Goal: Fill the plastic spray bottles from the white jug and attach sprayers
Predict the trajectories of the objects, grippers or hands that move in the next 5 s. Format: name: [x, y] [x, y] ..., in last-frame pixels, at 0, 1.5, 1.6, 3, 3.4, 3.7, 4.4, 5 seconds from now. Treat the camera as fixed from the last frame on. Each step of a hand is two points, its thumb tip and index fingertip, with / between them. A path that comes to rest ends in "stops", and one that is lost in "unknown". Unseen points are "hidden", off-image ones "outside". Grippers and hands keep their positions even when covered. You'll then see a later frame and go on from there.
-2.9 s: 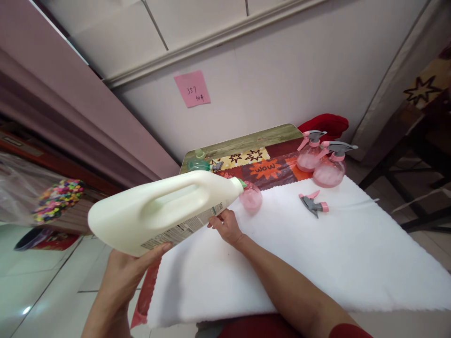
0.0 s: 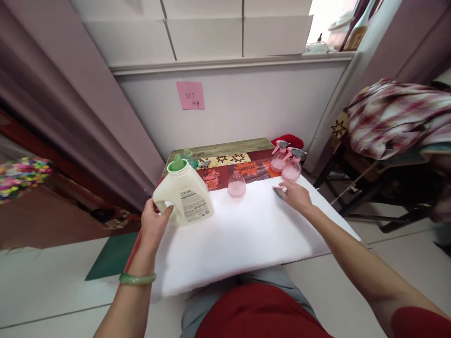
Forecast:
white plastic jug: [185, 195] hidden [155, 202] stops
pink plastic bottle: [237, 186] [237, 186] [237, 186] [230, 202] [228, 204] [229, 206] stops
pink and gray sprayer head: [280, 192] [308, 171] [312, 169] [291, 137] [264, 145] [257, 151] [254, 161] [238, 177]
right hand: [281, 190]/[279, 188] [301, 180]/[304, 177] [303, 178]/[307, 175] [284, 147]/[281, 149] [261, 155]/[261, 154] [254, 160]/[256, 160] [252, 170]/[253, 170] [242, 186]/[237, 185]

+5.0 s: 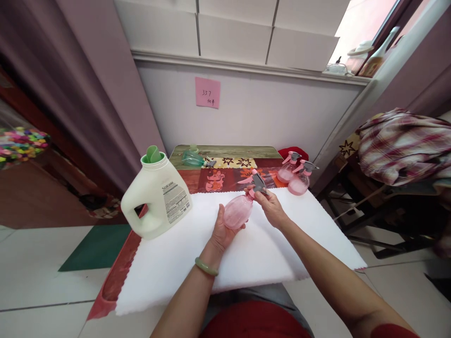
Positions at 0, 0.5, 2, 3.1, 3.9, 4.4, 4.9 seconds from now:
pink plastic bottle: [237, 212] [238, 213] [238, 212] [237, 218] [251, 217] [256, 246] [259, 223]
pink and gray sprayer head: [255, 182] [254, 182] [256, 185] [249, 180] [281, 186] [295, 215] [272, 192]
left hand: [221, 203]/[239, 203] [221, 204]/[245, 210] [225, 203]/[245, 207] [226, 207]/[250, 214] [237, 209]/[255, 204] [258, 222]/[277, 250] [253, 208]/[268, 210]
right hand: [256, 192]/[249, 190] [255, 192]/[247, 192] [254, 193]/[243, 188] [258, 198]/[246, 187] [259, 193]/[260, 188] [289, 231]/[258, 220] [257, 231]/[267, 198]

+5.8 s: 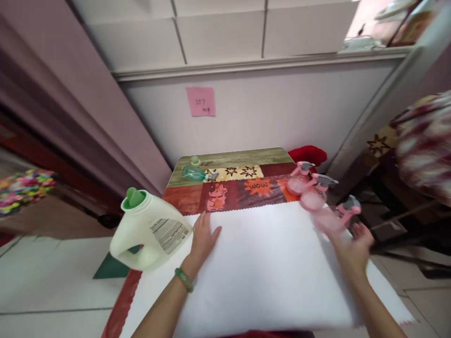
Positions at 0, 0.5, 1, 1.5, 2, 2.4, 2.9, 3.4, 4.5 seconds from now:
green plastic bottle: [194, 174] [194, 174] [193, 175] [209, 196] [207, 227] [221, 240] [237, 249] [236, 237] [237, 221]
gray and pale green sprayer head: [212, 177] [212, 177] [210, 178] [237, 183] [224, 185] [254, 204] [268, 195] [274, 203] [292, 214]
left hand: [219, 226]/[213, 217] [217, 229]/[212, 218] [218, 232]/[211, 219] [221, 226]/[192, 211] [221, 237]/[191, 224] [226, 248]/[218, 241] [209, 229]/[245, 238] [243, 246]/[234, 228] [247, 234]/[229, 211]
right hand: [329, 231]/[354, 225] [228, 196]/[228, 194] [203, 180]/[205, 176] [227, 193]/[230, 189] [234, 198]/[236, 184] [237, 195]/[242, 213] [256, 196]/[261, 219] [262, 193]/[261, 215] [292, 227]/[294, 221]

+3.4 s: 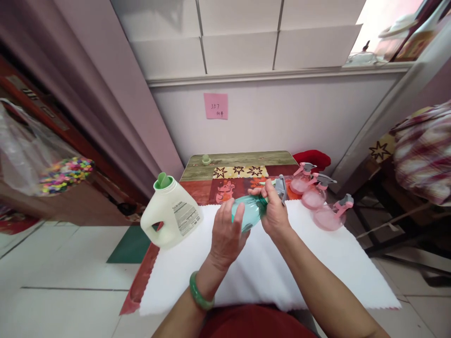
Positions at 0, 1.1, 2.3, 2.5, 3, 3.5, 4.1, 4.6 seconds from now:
white plastic jug: [171, 213] [171, 213] [171, 213] [171, 213] [174, 215] [171, 224] [187, 247] [188, 240]
gray and pale green sprayer head: [278, 188] [294, 209] stops
left hand: [250, 225]/[244, 206] [252, 221]/[237, 201] [256, 224]/[234, 203] [220, 237]/[194, 224] [163, 227]/[161, 227] [148, 226]/[140, 230] [175, 243]/[165, 241] [151, 276]/[155, 252]
right hand: [268, 178]/[266, 197] [294, 220]/[295, 216] [294, 218]/[297, 209] [294, 219]/[297, 209] [298, 220]/[301, 209] [232, 243]/[240, 211] [203, 248]/[200, 230] [212, 241]/[207, 220]

